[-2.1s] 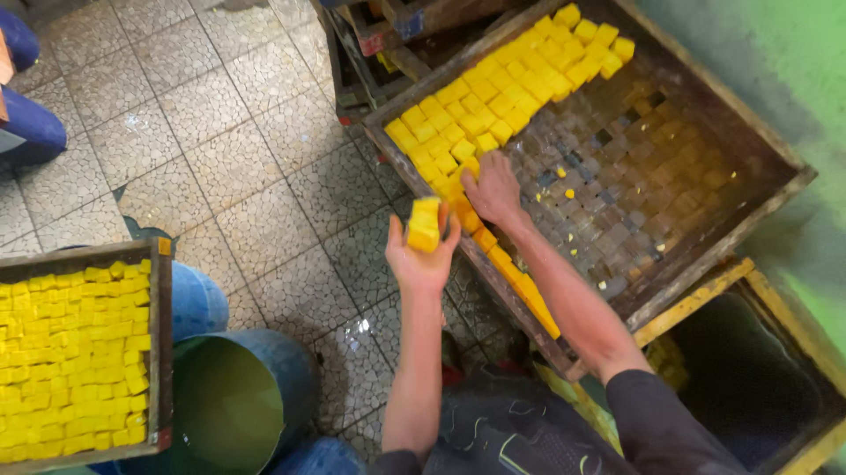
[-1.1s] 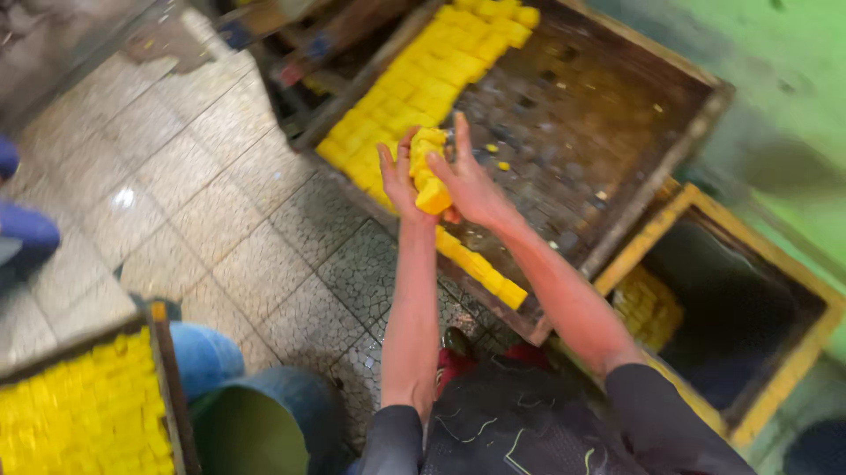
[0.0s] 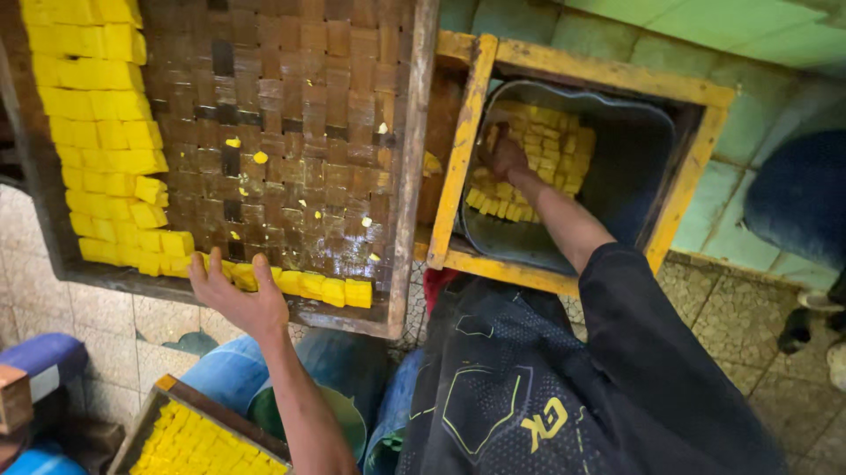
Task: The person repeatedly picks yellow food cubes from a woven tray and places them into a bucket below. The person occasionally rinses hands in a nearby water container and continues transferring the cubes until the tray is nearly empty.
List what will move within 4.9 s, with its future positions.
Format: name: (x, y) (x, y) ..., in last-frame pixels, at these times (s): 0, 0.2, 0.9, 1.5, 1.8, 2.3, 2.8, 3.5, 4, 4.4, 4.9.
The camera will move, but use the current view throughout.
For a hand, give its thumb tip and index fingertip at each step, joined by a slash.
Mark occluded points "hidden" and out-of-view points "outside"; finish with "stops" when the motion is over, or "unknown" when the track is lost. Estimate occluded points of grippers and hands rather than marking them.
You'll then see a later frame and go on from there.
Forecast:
handful of yellow cubes: hidden hidden outside outside outside (122, 170) (159, 207) (141, 229) (259, 241) (534, 128) (503, 118)
left hand: (262, 257)/(215, 250) (256, 254)/(217, 250) (180, 217)/(127, 195) (189, 214)/(133, 198) (191, 215)/(140, 199) (129, 166)/(134, 148) (145, 201)/(152, 181) (150, 223)/(152, 200) (205, 237)/(234, 184) (252, 263)/(228, 251) (260, 261)/(247, 254)
right hand: (464, 148)/(485, 124) (456, 164)/(465, 142) outside outside outside (111, 152)/(67, 123) outside (155, 233)/(103, 197) (258, 246)/(255, 182) (536, 105)/(536, 101) (486, 112)/(489, 116)

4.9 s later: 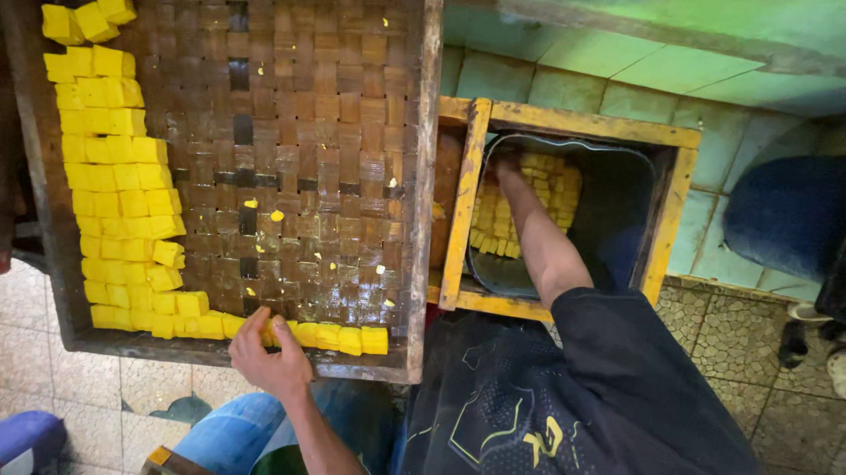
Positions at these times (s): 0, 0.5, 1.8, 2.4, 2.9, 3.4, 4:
handful of yellow cubes: hidden hidden (181, 289) (218, 367) (226, 339) (188, 359) (511, 215)
left hand: (279, 317)/(266, 311) (288, 307)/(262, 299) (185, 307)/(180, 295) (191, 376)/(193, 359) (204, 350)/(203, 336) (151, 379)/(159, 328) (321, 286)/(292, 265)
right hand: (483, 159)/(485, 163) (403, 92)/(397, 99) (181, 287)/(156, 268) (156, 230)/(155, 212) (155, 268)/(148, 241) (228, 381)/(170, 357) (513, 215)/(500, 179)

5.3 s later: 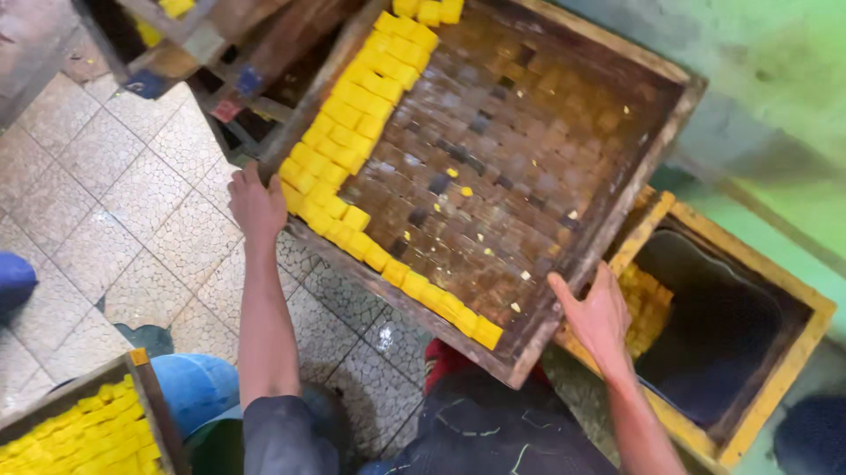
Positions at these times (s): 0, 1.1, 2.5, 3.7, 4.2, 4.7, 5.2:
handful of yellow cubes: hidden hidden (527, 236) (474, 261) (419, 277) (415, 278) (426, 266)
yellow cube: hidden (470, 236) (470, 236) (470, 236) (470, 236) (482, 240) (530, 254)
left hand: (280, 176)/(250, 156) (396, 347)/(381, 363) (515, 238)/(509, 226) (454, 246)/(470, 239) (381, 267)/(407, 245) (389, 270)/(400, 250) (380, 258)/(410, 236)
right hand: (562, 278)/(593, 262) (609, 116)/(618, 84) (549, 243)/(549, 215) (528, 262)/(544, 235) (487, 227)/(493, 207) (485, 253)/(485, 238) (465, 279)/(474, 256)

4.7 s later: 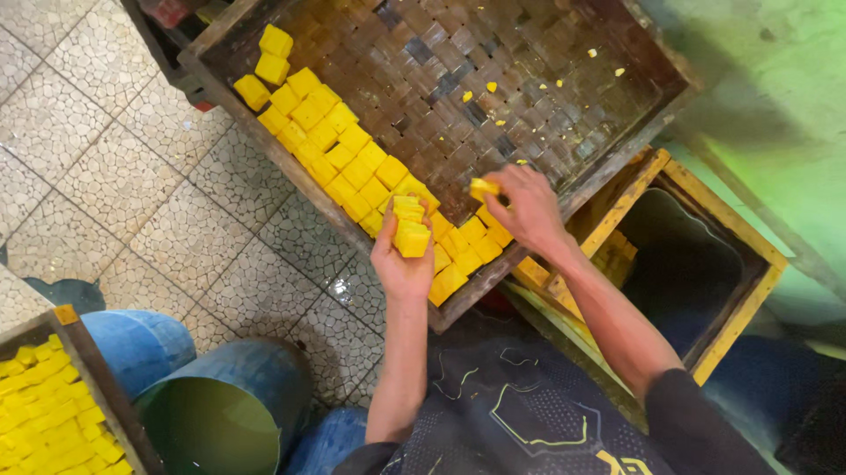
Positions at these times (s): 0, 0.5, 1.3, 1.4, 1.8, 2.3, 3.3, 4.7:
handful of yellow cubes: (411, 227) (426, 214) (671, 261) (658, 254) (598, 300) (564, 306) hidden hidden
yellow cube: (484, 189) (537, 205) (537, 205) (537, 205) (537, 205) (537, 205) (537, 205) hidden
yellow cube: hidden hidden (707, 240) (694, 241) hidden hidden (644, 239) hidden
left hand: (384, 218)/(395, 195) (376, 203)/(409, 180) (550, 250)/(560, 242) (542, 243)/(553, 236) (521, 258)/(529, 252) (487, 278)/(489, 266) (524, 267)/(515, 243) (416, 236)/(433, 227)
right hand: (487, 202)/(487, 186) (471, 229)/(483, 204) (694, 252)/(652, 248) (681, 249)/(642, 249) (583, 291)/(575, 297) (550, 308)/(554, 314) (626, 243)/(643, 234) (462, 281)/(474, 240)

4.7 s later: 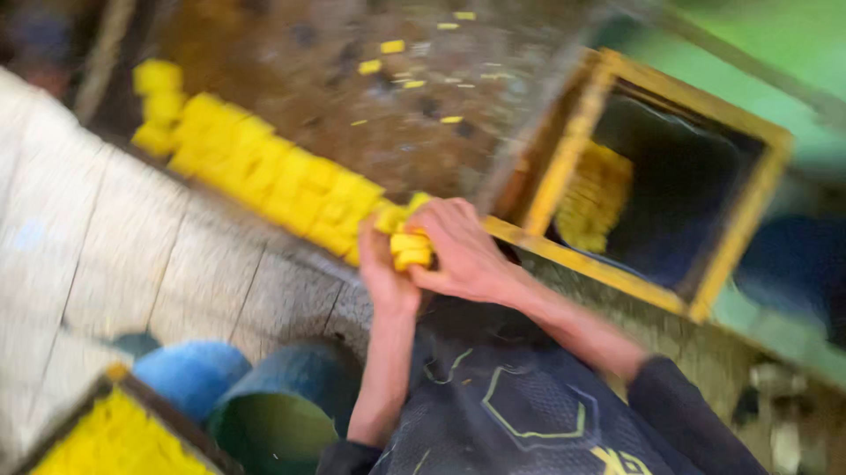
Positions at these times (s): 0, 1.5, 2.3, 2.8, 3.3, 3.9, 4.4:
handful of yellow cubes: (411, 248) (337, 267) (619, 204) (605, 213) hidden hidden hidden
handful of yellow cubes: hidden hidden hidden hidden hidden (547, 208) (621, 177)
left hand: (365, 229)/(383, 213) (276, 269)/(305, 226) (428, 236)/(446, 218) (395, 259)/(402, 244) (369, 249)/(366, 240) (432, 245)/(412, 210) (422, 264)/(400, 240)
right hand: (416, 266)/(417, 221) (356, 293)/(329, 250) (609, 208)/(619, 186) (580, 222)/(601, 189) (509, 195)/(516, 185) (536, 215)/(543, 190) (601, 170)/(615, 155)

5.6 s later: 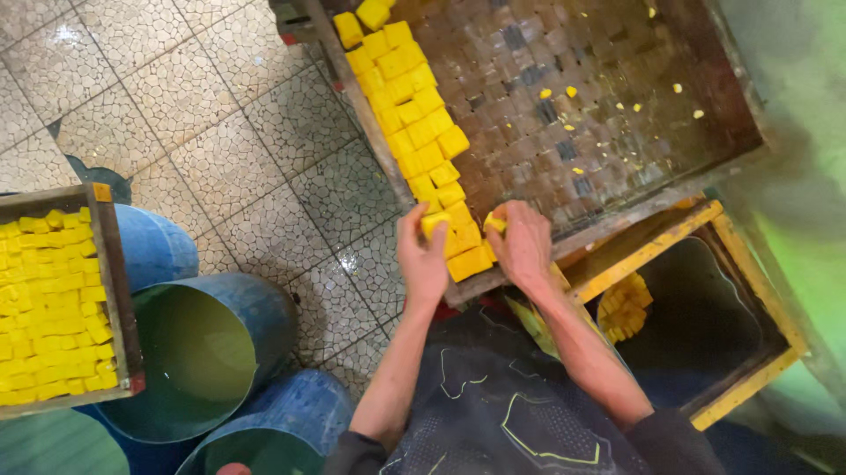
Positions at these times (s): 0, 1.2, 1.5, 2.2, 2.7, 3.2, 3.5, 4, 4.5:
handful of yellow cubes: (435, 226) (382, 210) (375, 214) (378, 189) (426, 194) (621, 296) (614, 294) hidden hidden
left hand: (444, 226)/(431, 207) (361, 203)/(373, 189) (349, 207)/(364, 197) (358, 184)/(369, 170) (368, 168)/(410, 143) (588, 252)/(599, 228) (521, 236)/(527, 223) (424, 153)/(418, 139) (382, 10)/outside
right hand: (490, 221)/(499, 208) (422, 95)/(438, 79) (411, 64)/(432, 48) (386, 71)/(406, 36) (428, 233)/(442, 163) (634, 292)/(625, 267) (620, 279)/(636, 271) (587, 276)/(596, 261) (699, 258)/(700, 253)

